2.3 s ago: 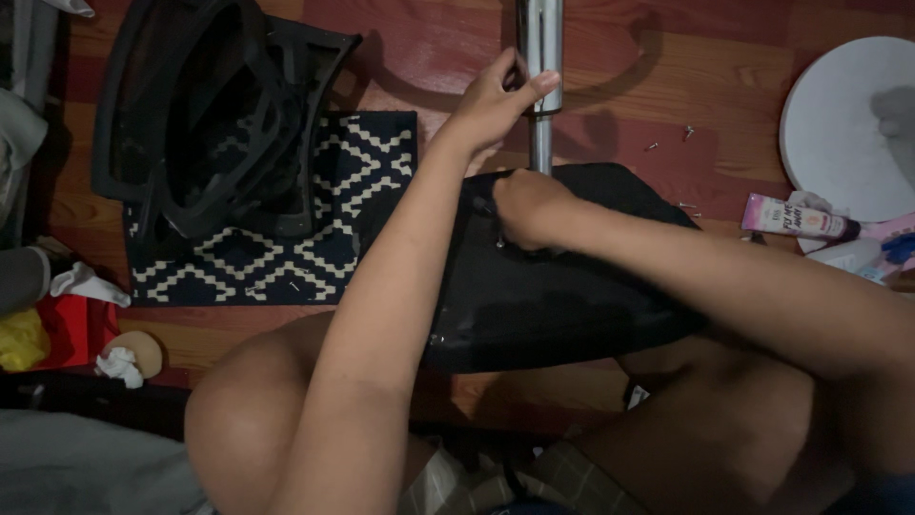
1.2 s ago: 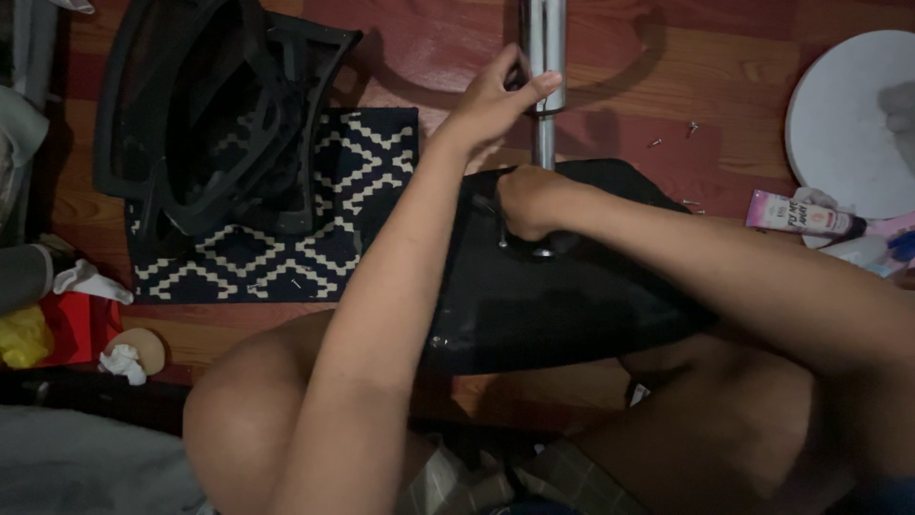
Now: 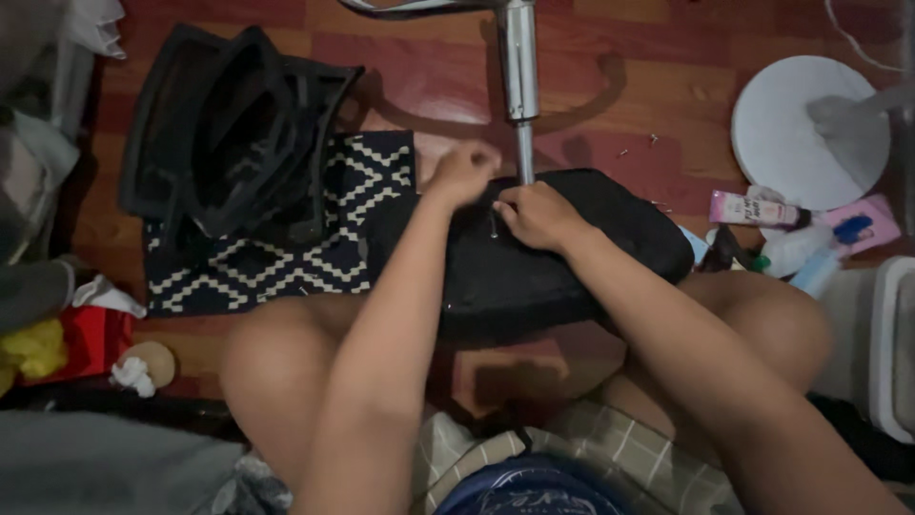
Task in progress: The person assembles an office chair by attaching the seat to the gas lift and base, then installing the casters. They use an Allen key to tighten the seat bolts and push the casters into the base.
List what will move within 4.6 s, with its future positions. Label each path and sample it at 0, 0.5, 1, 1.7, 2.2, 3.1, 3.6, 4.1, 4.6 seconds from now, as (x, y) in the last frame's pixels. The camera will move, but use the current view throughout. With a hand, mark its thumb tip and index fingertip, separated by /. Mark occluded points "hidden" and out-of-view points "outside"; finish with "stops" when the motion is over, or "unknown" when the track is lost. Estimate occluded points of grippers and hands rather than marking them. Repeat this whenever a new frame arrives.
chrome gas lift with chair base: (520, 89) (517, 86) (525, 94) (528, 101) (532, 105) (531, 101) (525, 95) stops
left hand: (495, 162)/(495, 158) (496, 200)/(492, 198) (501, 204)/(489, 202) (504, 211)/(494, 206) (510, 211)/(500, 209) (514, 203)/(501, 207) (500, 194)/(488, 202) (483, 181)/(478, 186) (502, 196)/(491, 201)
right hand: (498, 205)/(499, 207) (516, 214)/(520, 227) (519, 219)/(526, 232) (521, 217)/(527, 233) (517, 214)/(524, 231) (517, 207)/(528, 227) (516, 205)/(525, 223) (514, 210)/(521, 226) (514, 200)/(517, 215)

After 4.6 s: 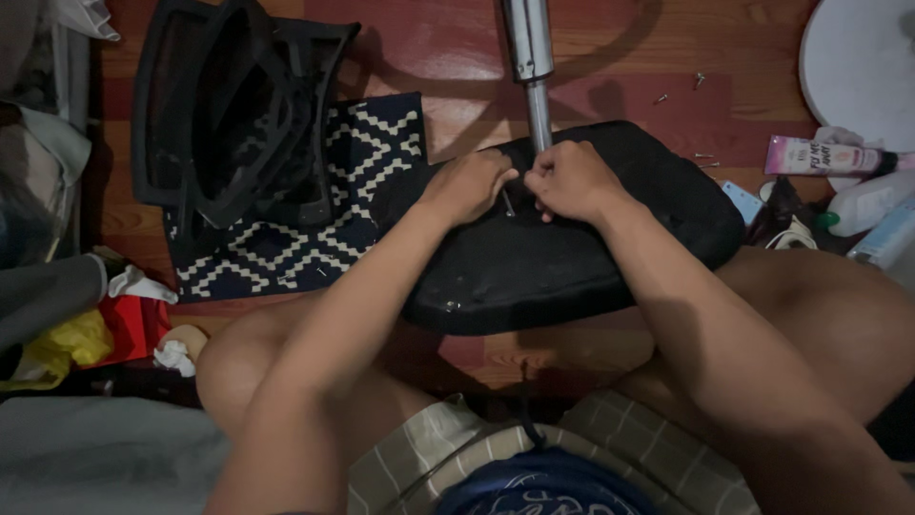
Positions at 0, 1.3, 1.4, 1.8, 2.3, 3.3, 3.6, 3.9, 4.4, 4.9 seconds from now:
chrome gas lift with chair base: (530, 53) (523, 54) (524, 54) (525, 55) (523, 55) (515, 62) (517, 63) (512, 65) (513, 57) (513, 57)
left hand: (516, 170)/(506, 175) (510, 171)/(508, 171) (513, 170)/(509, 170) (511, 171)/(508, 170) (506, 173)/(497, 176) (508, 172)/(498, 181) (502, 175)/(496, 180) (503, 162)/(495, 154) (502, 189)/(507, 179) (494, 189)/(497, 178)
right hand: (530, 175)/(535, 191) (517, 170)/(528, 188) (517, 170)/(527, 187) (518, 169)/(526, 186) (521, 167)/(524, 183) (519, 164)/(521, 176) (519, 163)/(520, 176) (522, 160)/(525, 174) (546, 131)/(541, 147) (576, 109)/(561, 133)

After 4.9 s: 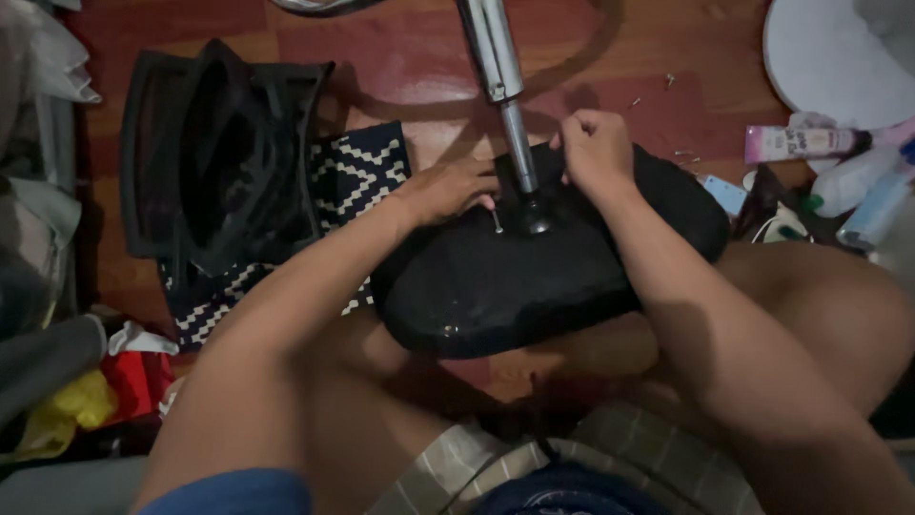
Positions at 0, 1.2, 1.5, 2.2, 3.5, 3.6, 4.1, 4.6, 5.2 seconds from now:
small metal Allen key: (493, 212) (498, 216) (503, 215) (506, 209) (500, 213) (500, 213) (506, 207) (505, 202) (496, 185)
chrome gas lift with chair base: (497, 72) (497, 72) (497, 72) (499, 56) (508, 69) (508, 68) (521, 65) (516, 58) (510, 61)
left hand: (495, 206)/(497, 194) (497, 204)/(484, 197) (512, 199)/(487, 205) (515, 190)/(487, 191) (505, 194)/(495, 196) (500, 208)/(494, 204) (499, 201)/(511, 195) (519, 179)/(501, 189) (505, 183)/(504, 180)
right hand: (568, 119)/(556, 143) (552, 134)/(546, 151) (540, 150)/(540, 156) (470, 55)/(494, 23) (481, 49)/(503, 37) (483, 49)/(504, 35) (491, 48)/(515, 26) (483, 48)/(513, 37) (480, 56)/(511, 32)

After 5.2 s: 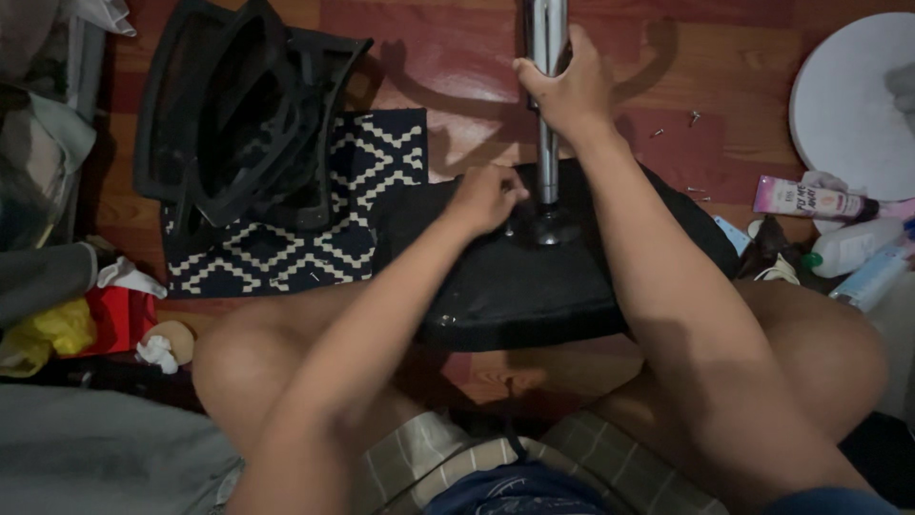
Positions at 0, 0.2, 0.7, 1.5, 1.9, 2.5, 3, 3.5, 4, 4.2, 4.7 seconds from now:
small metal Allen key: (508, 193) (505, 213) stops
left hand: (517, 193)/(517, 190) (510, 201)/(524, 191) (516, 204)/(511, 198) (511, 207)/(522, 198) (513, 206)/(513, 197) (510, 186)/(495, 181) (505, 201)/(505, 200) (510, 199)/(499, 197) (515, 198)/(527, 205) (510, 201)/(518, 203) (524, 202)/(511, 199)

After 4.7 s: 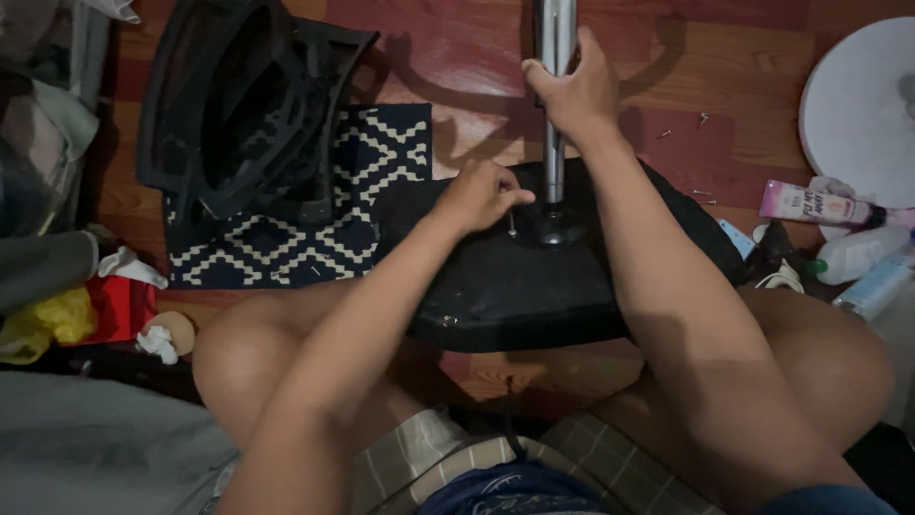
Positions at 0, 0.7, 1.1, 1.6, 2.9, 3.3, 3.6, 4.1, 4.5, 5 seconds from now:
left hand: (532, 200)/(519, 196) (521, 182)/(531, 190) (517, 190)/(513, 190) (524, 192)/(500, 194) (535, 195)/(513, 195) (529, 194)/(521, 194) (522, 194)/(524, 189) (526, 199)/(498, 202) (525, 202)/(523, 197) (525, 206)/(515, 203)

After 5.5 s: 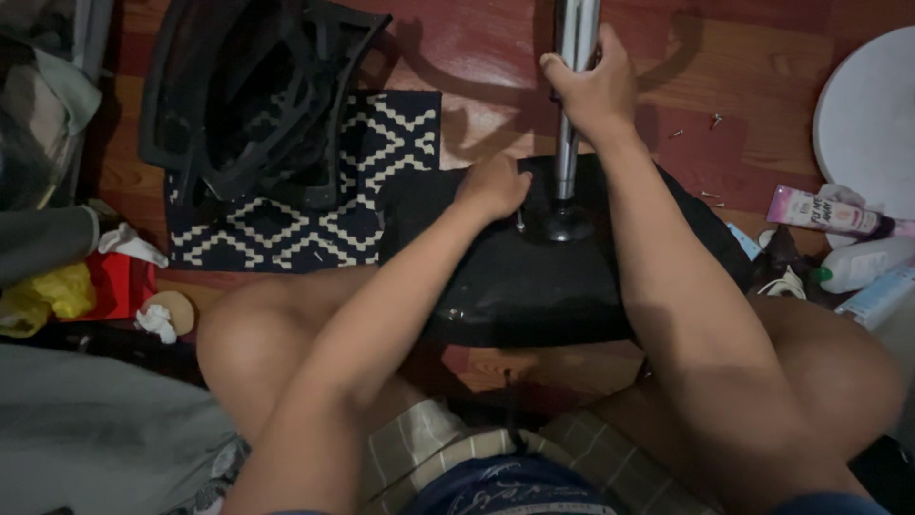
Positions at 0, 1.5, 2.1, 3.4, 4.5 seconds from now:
small metal Allen key: (520, 209) (518, 203) (519, 178) (520, 204) (520, 196)
left hand: (533, 176)/(520, 177) (534, 198)/(522, 192) (538, 186)/(532, 181) (518, 190)/(537, 192) (534, 179)/(511, 188)

